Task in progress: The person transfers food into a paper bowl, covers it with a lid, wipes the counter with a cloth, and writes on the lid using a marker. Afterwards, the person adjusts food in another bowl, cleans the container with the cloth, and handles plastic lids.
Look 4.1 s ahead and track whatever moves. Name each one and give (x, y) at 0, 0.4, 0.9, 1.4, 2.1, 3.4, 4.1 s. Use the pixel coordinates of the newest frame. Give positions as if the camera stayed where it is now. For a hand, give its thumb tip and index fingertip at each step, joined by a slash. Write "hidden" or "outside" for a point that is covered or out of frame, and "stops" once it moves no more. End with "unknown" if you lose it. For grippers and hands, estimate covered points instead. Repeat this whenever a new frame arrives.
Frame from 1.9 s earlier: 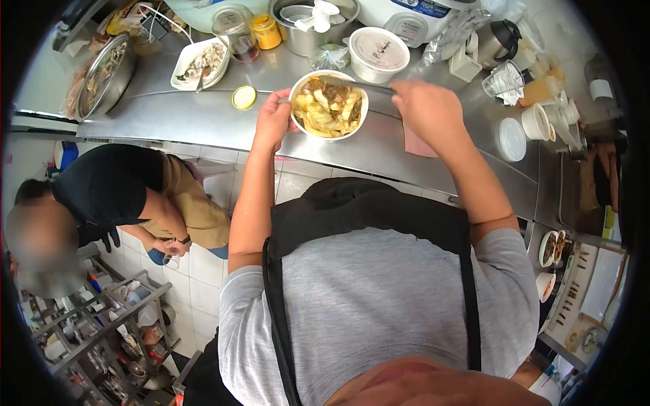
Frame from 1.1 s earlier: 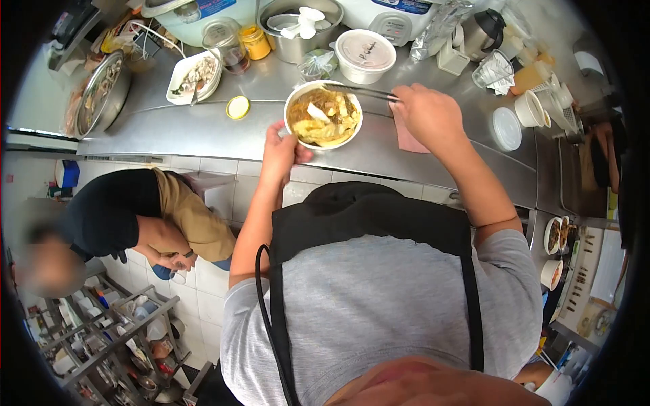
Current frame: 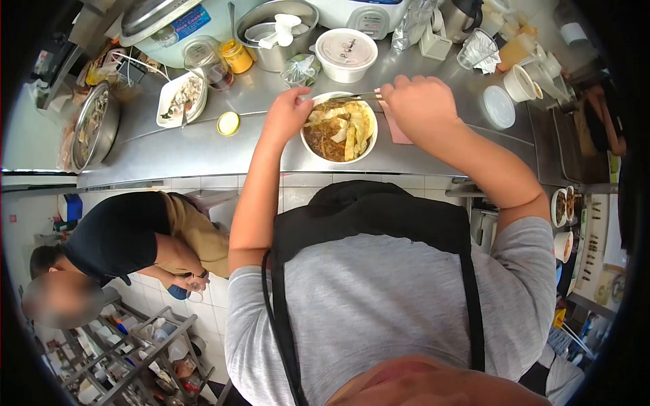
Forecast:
metal tongs: (357, 97) (348, 105) (366, 107) (360, 97) (354, 118) (309, 3) (290, 25)
left hand: (309, 103)/(306, 95) (309, 105)/(309, 101) (299, 107)/(298, 107) (300, 107)/(298, 107) (258, 121)/(260, 125) (247, 157)/(246, 157) (262, 142)/(262, 139)
right hand: (398, 105)/(397, 96) (396, 115)/(393, 110) (406, 122)/(403, 115) (402, 108)/(400, 103) (396, 124)/(397, 118) (337, 9)/(348, 6) (375, 66)/(381, 65)

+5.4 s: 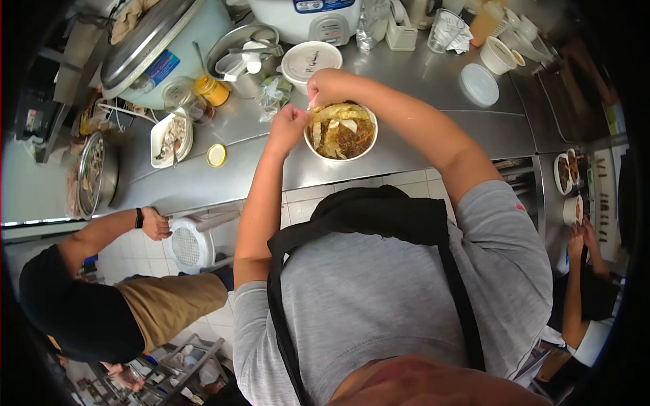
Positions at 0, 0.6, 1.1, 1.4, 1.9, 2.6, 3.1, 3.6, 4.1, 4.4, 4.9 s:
white paper bowl of noodles: (340, 130) (361, 121) (367, 117) (381, 109) (384, 104) (384, 99) (379, 94) (380, 83) (381, 82) (383, 84) (380, 78)
pink cloth: (312, 100) (363, 84) (461, 145) (432, 76) (485, 127) (460, 147) (469, 157) (472, 161) (446, 158) (469, 141) (446, 151)
left hand: (306, 115)/(301, 119) (338, 93)/(330, 99) (346, 97)/(343, 104) (373, 76)/(377, 80) (373, 74)/(378, 75) (376, 75)/(376, 72) (371, 72)/(370, 69) (364, 74)/(363, 69) (363, 74)/(357, 67) (365, 73)/(359, 65) (365, 81)/(356, 74)
right hand: (316, 106)/(319, 99) (346, 91)/(351, 86) (397, 97)/(400, 97) (389, 79)/(389, 75) (438, 97)/(430, 94) (423, 121)/(419, 119) (433, 106)/(426, 104) (400, 118)/(402, 121) (405, 116)/(406, 110) (432, 87)/(431, 85) (392, 112)/(395, 113)

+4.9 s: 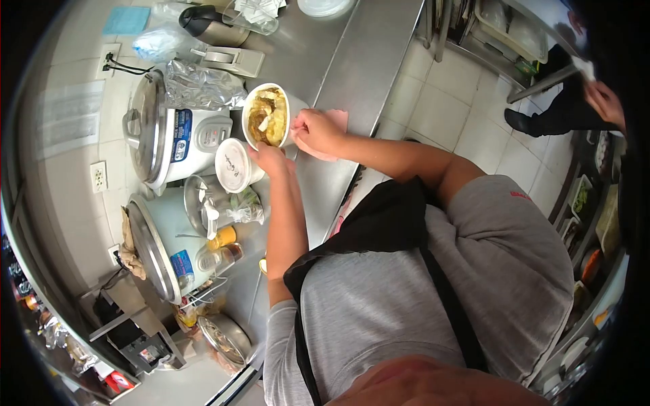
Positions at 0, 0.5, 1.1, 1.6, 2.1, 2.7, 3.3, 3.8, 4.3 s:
white paper bowl of noodles: (267, 118) (269, 122) (265, 118) (265, 118) (270, 108) (271, 94) (261, 96) stops
pink cloth: (327, 140) (322, 137) (312, 123) (314, 73) (318, 150) (312, 125) (335, 118) (338, 129) outside
left hand: (259, 141)/(253, 139) (243, 137)/(245, 128) (248, 141)/(244, 135) (246, 141)/(244, 133) (254, 139)/(253, 139) (257, 119)/(254, 113) (248, 122)/(246, 117) stops
right hand: (298, 130)/(301, 125) (307, 111)/(303, 106) (284, 96)/(278, 96) (273, 86)/(268, 87) (307, 140)/(304, 137) (297, 118)/(299, 119) (341, 137)/(335, 136) (326, 131)/(310, 118) outside

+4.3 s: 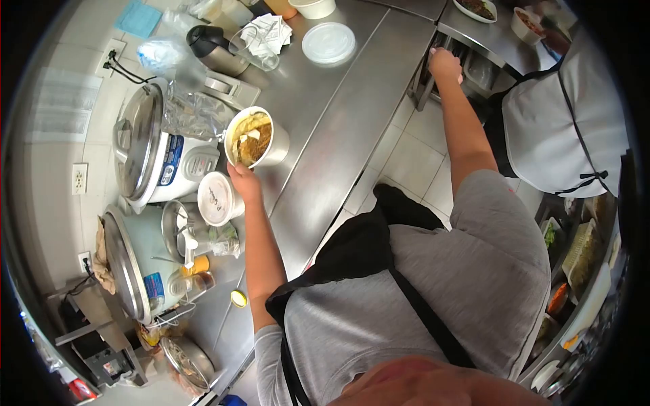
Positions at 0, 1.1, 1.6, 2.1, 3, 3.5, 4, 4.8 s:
white paper bowl of noodles: (252, 138) (253, 144) (249, 136) (268, 123) (263, 127) (267, 124) (274, 117) (275, 126)
pink cloth: (447, 61) (360, 5) (272, 107) (304, 125) (239, 186) (256, 160) (230, 140) (239, 172)
left hand: (237, 162)/(234, 156) (235, 165)/(230, 160) (236, 162)/(231, 158) (293, 163)/(292, 158) (253, 176)/(245, 168) (275, 155)/(253, 149) (251, 144)/(242, 133) (264, 169)/(259, 164)
right hand: (421, 53)/(427, 55) (349, 13)/(348, 12) (255, 105)/(256, 110) (295, 109)/(289, 113) (289, 121)/(283, 117) (302, 128)/(296, 126) (311, 128)/(306, 121) (314, 124)/(305, 118)

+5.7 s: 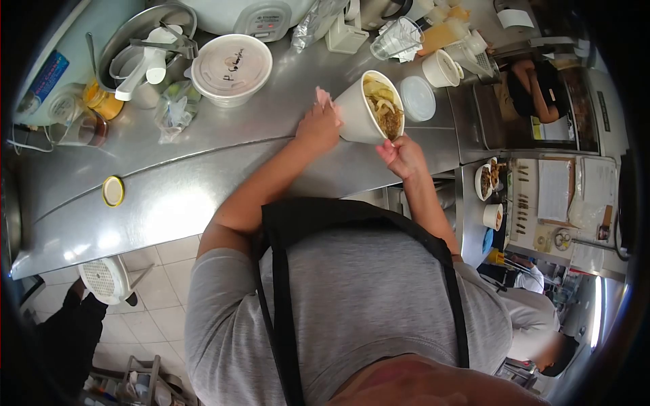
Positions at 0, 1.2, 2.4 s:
pink cloth: (325, 101) (365, 118) (369, 136)
stack of translucent plastic lids: (416, 98) (413, 100) (449, 116)
left hand: (339, 125)/(334, 107) (343, 120)/(337, 96) (433, 115)/(439, 112)
right hand: (391, 142)/(389, 127) (418, 94)/(424, 91) (446, 123)/(452, 113)

